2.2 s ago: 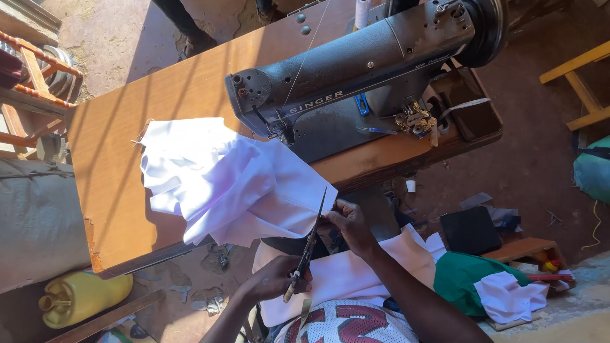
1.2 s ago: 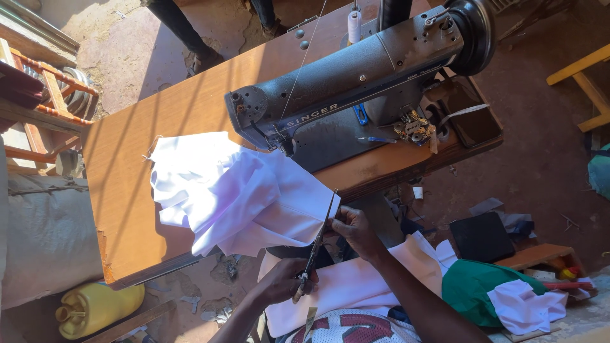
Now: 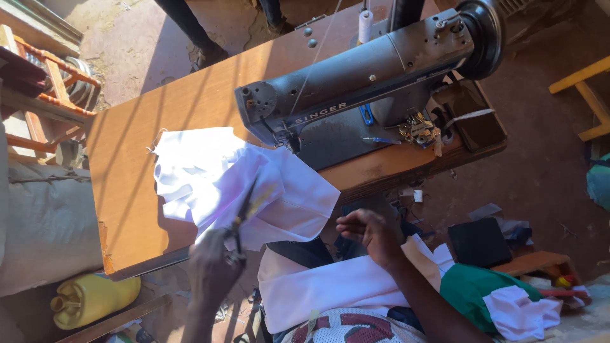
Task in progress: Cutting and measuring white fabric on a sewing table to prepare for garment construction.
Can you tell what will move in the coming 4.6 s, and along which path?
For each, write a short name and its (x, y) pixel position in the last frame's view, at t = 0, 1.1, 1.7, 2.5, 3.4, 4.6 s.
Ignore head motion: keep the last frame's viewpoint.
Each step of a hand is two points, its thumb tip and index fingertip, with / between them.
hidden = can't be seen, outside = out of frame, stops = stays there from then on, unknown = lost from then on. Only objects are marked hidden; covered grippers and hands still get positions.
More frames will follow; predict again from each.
metal tailor's scissors: (238, 221) (220, 246) (228, 231) (151, 230) (162, 224) (162, 224)
white sewn garment piece: (240, 191) (311, 220) (292, 241) (314, 227) (314, 222) (287, 236)
left hand: (238, 246)/(233, 233) (245, 260)/(244, 255) (258, 242)/(250, 248) (177, 247)/(167, 246) (266, 251)/(272, 239) (244, 264)/(250, 263)
right hand: (361, 213)/(346, 219) (386, 221)/(387, 209) (286, 249)/(276, 237) (271, 207)/(264, 181) (398, 206)/(398, 196) (348, 194)/(368, 189)

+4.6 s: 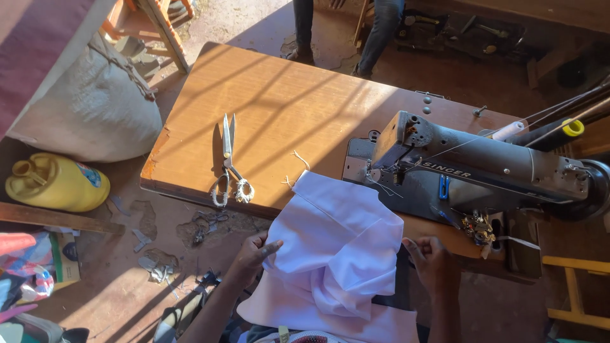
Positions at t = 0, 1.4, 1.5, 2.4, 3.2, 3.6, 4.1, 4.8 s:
metal tailor's scissors: (228, 164) (228, 164) (228, 164) (230, 163) (220, 165) (201, 209) (277, 227) (286, 218)
white sewn garment piece: (335, 243) (344, 249) (340, 247) (338, 249) (341, 248) (345, 244) (346, 240) (349, 240)
left hand: (281, 243)/(282, 245) (329, 214)/(326, 173) (318, 209)/(309, 167) (255, 196)/(240, 178) (217, 201)/(208, 193) (188, 247)/(172, 231) (252, 268)/(249, 262) (274, 252)/(263, 251)
right hand: (405, 241)/(417, 247) (313, 218)/(325, 187) (314, 218)/(326, 187) (307, 233)/(327, 186) (318, 235)/(329, 185) (313, 230)/(332, 184) (320, 202)/(327, 188) (318, 201)/(324, 188)

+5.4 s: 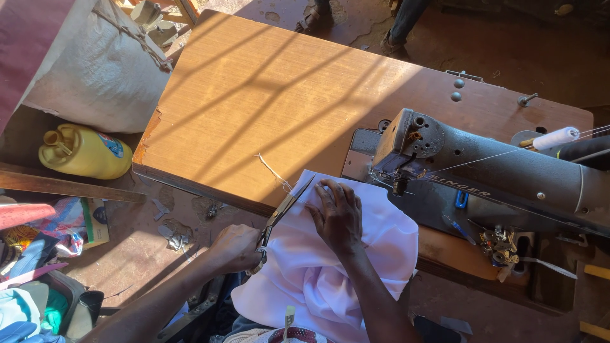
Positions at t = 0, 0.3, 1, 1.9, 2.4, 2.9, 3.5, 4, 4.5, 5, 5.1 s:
metal tailor's scissors: (274, 219) (274, 219) (272, 220) (281, 213) (280, 216) (262, 222) (237, 258) (242, 226) (234, 142) (229, 145) (229, 145)
small white fabric offcut: hidden hidden hidden hidden (302, 179) (271, 170) (254, 171) (254, 171) hidden hidden hidden
left hand: (256, 256)/(249, 252) (257, 257)/(249, 253) (255, 259)/(253, 254) (264, 251)/(257, 247) (265, 252)/(263, 247) (270, 255)/(264, 258) (269, 263)/(263, 265) (284, 231)/(282, 233) (260, 161)/(236, 154) (292, 213)/(279, 210) (284, 216)/(270, 216)
right hand: (308, 204)/(317, 187) (308, 204)/(316, 187) (308, 204)/(313, 185) (308, 205)/(314, 184) (309, 205)/(314, 185) (309, 205)/(314, 185) (307, 206)/(314, 185) (431, 285)/(426, 275) (404, 308)/(399, 300) (395, 308)/(395, 298) (390, 307)/(391, 297)

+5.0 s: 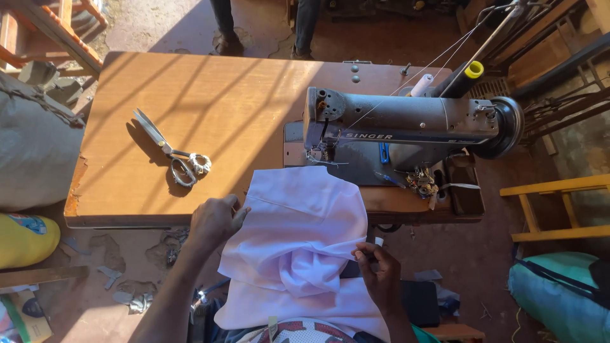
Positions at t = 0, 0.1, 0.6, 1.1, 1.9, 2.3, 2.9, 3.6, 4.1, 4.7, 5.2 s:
white sewn garment piece: (297, 232) (297, 231) (296, 233) (308, 229) (239, 229) (287, 220) (283, 218) (288, 219) stops
yellow measuring tape: (273, 328) (273, 328) (273, 328) (273, 328) (273, 328) (273, 328) (273, 328) (273, 328) (273, 328) (417, 313) (353, 229)
left hand: (247, 210)/(235, 212) (240, 214)/(228, 220) (265, 201)/(252, 196) (274, 201)/(267, 208) (93, 224)/(86, 226) (184, 178)/(185, 178) (186, 192)/(189, 194) (183, 194)/(188, 195) (174, 185)/(175, 183) (251, 165)/(246, 150) (277, 218)/(269, 222)
right hand: (359, 253)/(356, 246) (355, 254)/(353, 248) (339, 223)/(342, 218) (335, 235)/(336, 229) (363, 267)/(363, 260) (398, 199)/(395, 202) (381, 219)/(376, 220) (385, 221)/(384, 222) unknown

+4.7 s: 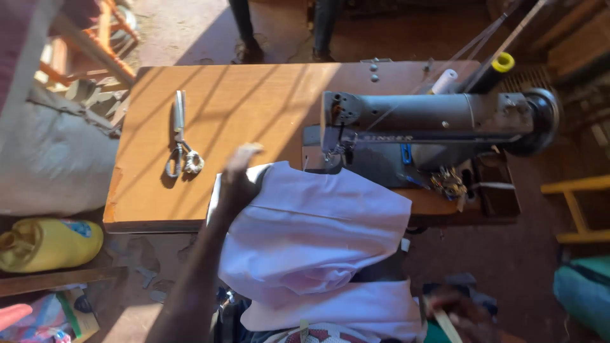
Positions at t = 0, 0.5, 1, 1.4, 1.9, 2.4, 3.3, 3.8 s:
yellow measuring tape: (444, 322) (371, 238) (375, 222) (335, 217) (335, 216) (326, 217) stops
left hand: (270, 169)/(265, 155) (296, 221)/(288, 225) (240, 215)/(243, 220) (219, 196)/(218, 202) (208, 215)/(217, 199) (219, 238)/(223, 228) (206, 224)/(219, 200) (207, 224)/(220, 200)
right hand: (446, 310)/(428, 301) (437, 241)/(427, 238) (502, 225)/(500, 232) (431, 230)/(428, 231) (428, 229)/(427, 229) (423, 228)/(423, 230) (402, 234)/(409, 229) (400, 235)/(399, 233)

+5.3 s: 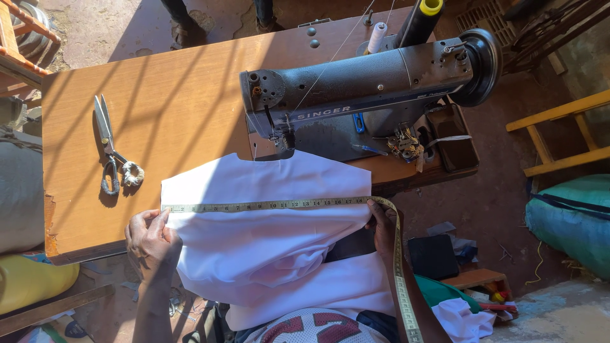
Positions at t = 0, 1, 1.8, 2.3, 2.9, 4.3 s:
white sewn garment piece: (265, 219) (265, 220) (267, 218) (273, 216) (302, 213) (145, 271)
yellow measuring tape: (286, 204) (314, 206) hidden hidden hidden hidden
left hand: (161, 237)/(169, 210) (162, 228)/(154, 207) (160, 238)/(169, 262) (181, 237)/(184, 233) (306, 270)/(310, 253) outside/(32, 332)
right hand: (372, 202)/(368, 206) (408, 204)/(403, 201) (401, 221)/(399, 208) (357, 214)/(356, 201) (322, 235)/(328, 224) (225, 330)/(172, 274)

